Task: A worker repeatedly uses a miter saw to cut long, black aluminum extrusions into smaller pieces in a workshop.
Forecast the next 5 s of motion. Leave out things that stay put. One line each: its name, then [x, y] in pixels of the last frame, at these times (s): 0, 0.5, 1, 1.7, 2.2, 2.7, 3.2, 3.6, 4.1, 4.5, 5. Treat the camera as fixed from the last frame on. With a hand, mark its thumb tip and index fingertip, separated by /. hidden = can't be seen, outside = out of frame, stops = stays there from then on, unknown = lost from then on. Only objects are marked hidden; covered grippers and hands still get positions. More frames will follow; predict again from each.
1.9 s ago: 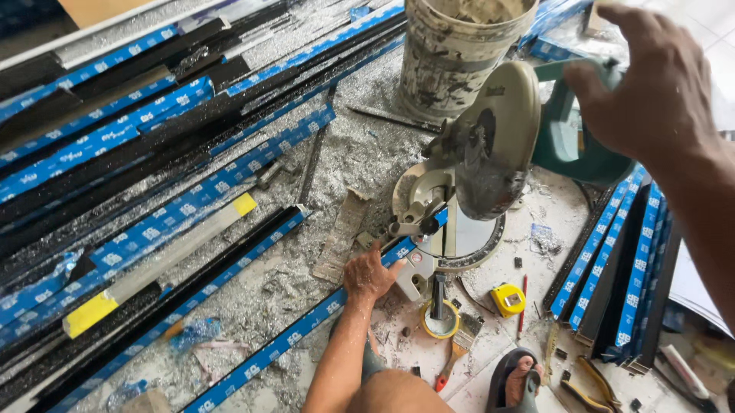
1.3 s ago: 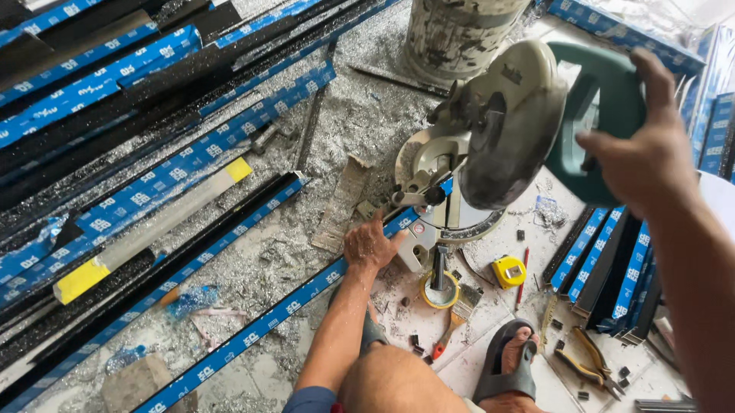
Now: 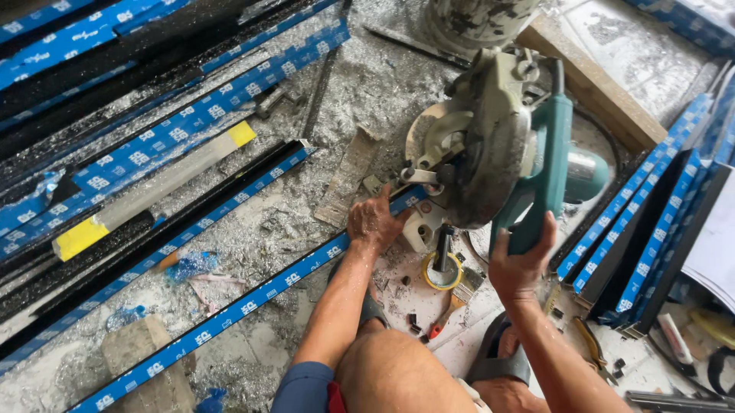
teal and beige miter saw: [517, 147] [567, 101] [573, 90] [607, 76] stops
long black aluminum extrusion with blue film: [253, 304] [292, 275] [303, 266] [321, 252] [372, 232] [384, 249] [386, 248] [421, 232] [424, 219] stops
red pencil: [530, 259] [530, 259] [530, 259] [530, 259] [530, 259] [530, 259] [530, 259] [530, 259] [530, 259] [530, 259] [535, 240]
left hand: [408, 212]/[388, 190] [415, 208]/[391, 188] [416, 208]/[387, 187] [420, 205]/[389, 187] [423, 230]/[390, 214] [416, 254]/[391, 243] [391, 259]/[379, 243] [370, 279]/[359, 268] [379, 263]/[364, 254] [395, 255]/[383, 246] [390, 251]/[398, 220]
right hand: [507, 229]/[554, 211] [621, 96]/outside [630, 72]/outside [441, 179]/[444, 179] [476, 255]/[457, 252] [422, 242]/[427, 225] [418, 244]/[425, 226] [506, 181]/[506, 184] [548, 182]/[559, 155] [543, 240]/[550, 222] [536, 269]/[543, 240]

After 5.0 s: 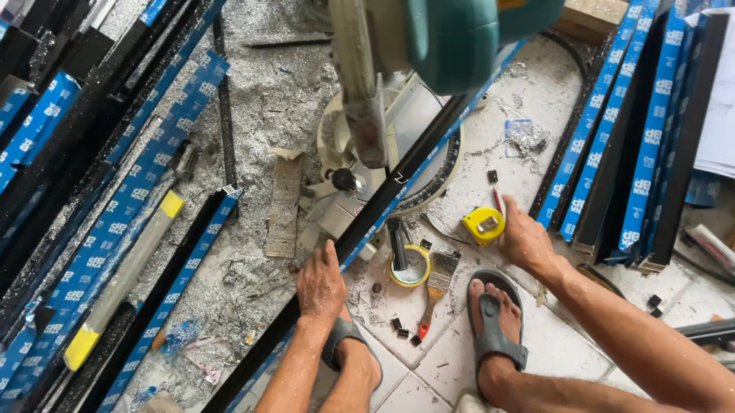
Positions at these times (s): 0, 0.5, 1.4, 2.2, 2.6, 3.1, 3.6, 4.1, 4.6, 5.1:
long black aluminum extrusion with blue film: [367, 224] [354, 240] [353, 229] [386, 187] [386, 187] [383, 196] [377, 202] [354, 234] [343, 248] [345, 245]
yellow tape measure: [483, 225] [478, 227] [469, 227] [382, 340] [399, 258] [325, 346] [324, 348] [326, 343] [320, 343] [320, 344]
red pencil: [498, 203] [471, 218] [477, 217] [405, 292] [573, 125] [500, 136] [479, 156] [456, 164] [476, 153] [454, 117]
left hand: [333, 276]/[328, 243] [315, 290]/[309, 279] [344, 262]/[319, 248] [391, 329]/[392, 293] unknown
right hand: [503, 238]/[505, 202] [471, 250]/[473, 208] [454, 250]/[471, 219] [410, 340]/[404, 309] [522, 142]/[528, 130] [476, 130]/[468, 136] [485, 119]/[482, 115] [454, 160]/[450, 130] [423, 157]/[412, 158] [415, 154]/[419, 157]

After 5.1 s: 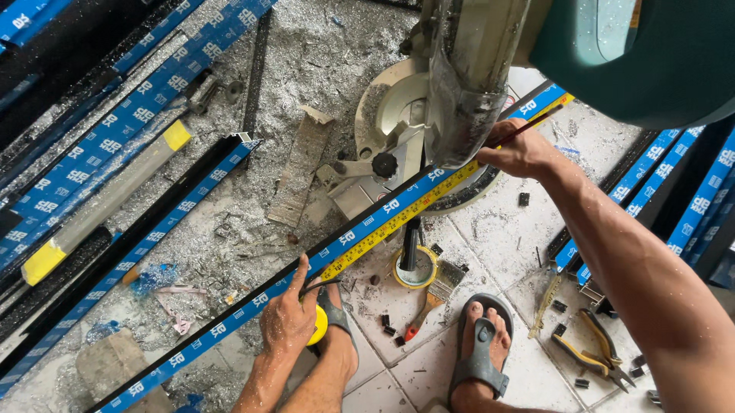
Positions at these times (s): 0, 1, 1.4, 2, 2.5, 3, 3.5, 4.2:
long black aluminum extrusion with blue film: [362, 227] [369, 222] [374, 217] [376, 213] [379, 214] [377, 218] [377, 218] [359, 228]
yellow tape measure: [315, 324] [318, 323] [317, 325] [319, 326] [321, 327] [340, 337] [388, 327] [492, 271]
red pencil: [528, 125] [540, 124] [546, 124] [538, 129] [564, 137] [524, 302] [458, 325] [508, 283]
left hand: [316, 289]/[303, 254] [312, 289]/[302, 254] [312, 288]/[301, 255] [313, 286]/[301, 254] [311, 287]/[300, 254] [358, 299]/[358, 303] [407, 280]/[399, 278] [321, 243]/[306, 253]
right hand: [469, 153]/[469, 157] [480, 155]/[480, 160] [481, 154]/[477, 160] [476, 154]/[485, 159] [476, 154]/[477, 160] [446, 282]/[437, 268] [401, 320]/[403, 301] [495, 264]/[490, 244]

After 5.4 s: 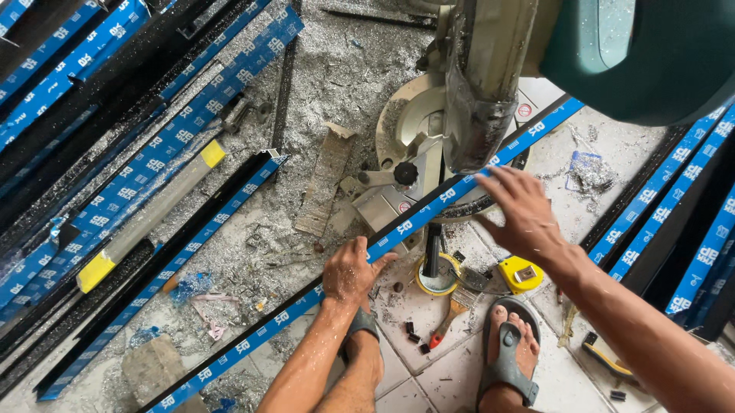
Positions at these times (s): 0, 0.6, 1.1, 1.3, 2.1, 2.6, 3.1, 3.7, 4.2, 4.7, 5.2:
teal and beige miter saw: [528, 57] [528, 57] [528, 57] [528, 57] [528, 57] [528, 57] [539, 44] [497, 127] [492, 126] [491, 127] [519, 100]
long black aluminum extrusion with blue film: [390, 239] [395, 243] [384, 241] [380, 238] [370, 227] [372, 221] [345, 241] [291, 296] [287, 304] [291, 302] [310, 282]
left hand: [398, 259]/[362, 243] [345, 294]/[321, 266] [320, 302]/[290, 293] [320, 296]/[291, 291] [383, 243]/[341, 207] [389, 221]/[361, 207] [390, 223]/[359, 206] [384, 221]/[356, 203] [379, 219]/[355, 197] [384, 220]/[361, 197] [384, 220]/[361, 199]
right hand: [475, 219]/[473, 176] [477, 194]/[534, 131] [478, 177]/[526, 106] [478, 167]/[519, 102] [471, 154]/[478, 99] [551, 201]/[602, 155] outside [511, 219]/[576, 148] [512, 216]/[564, 174] [514, 219]/[566, 186] [556, 134]/[652, 26]

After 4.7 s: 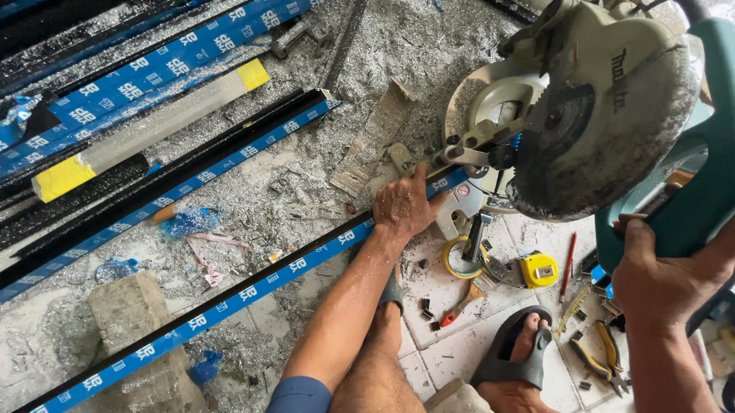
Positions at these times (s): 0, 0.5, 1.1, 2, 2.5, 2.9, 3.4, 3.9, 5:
teal and beige miter saw: [614, 126] [693, 106] [726, 53] [726, 53] [726, 53] [684, 90] [642, 126] [611, 121] [623, 129]
long black aluminum extrusion with blue film: [310, 258] [340, 244] [364, 229] [342, 243] [336, 245] [333, 246] [301, 265] [280, 275] [365, 233]
right hand: [638, 217]/[727, 196] outside [544, 200]/[504, 144] [494, 163]/[508, 153] [603, 107]/[608, 140] unknown

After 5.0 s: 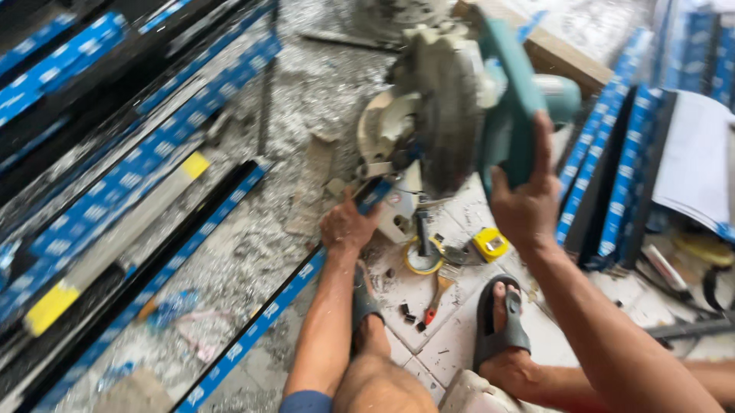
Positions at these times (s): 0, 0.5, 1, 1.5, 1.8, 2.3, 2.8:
teal and beige miter saw: [465, 109] [453, 111] [460, 114] [447, 124] [460, 109] [478, 42] [478, 42]
long black aluminum extrusion with blue film: [316, 264] [357, 205] [365, 199] [367, 198] [362, 202] [357, 207] [365, 205]
left hand: [381, 200]/[349, 188] [375, 205]/[346, 197] [373, 208]/[340, 198] [377, 206]/[346, 196] [377, 203]/[342, 197] [380, 205]/[344, 193] [373, 216]/[340, 200]
right hand: [500, 167]/[548, 109] [482, 180]/[516, 135] [479, 189]/[511, 151] [469, 200]/[495, 170] [489, 158]/[523, 104] [603, 4]/[589, 25] [442, 111]/[453, 121]

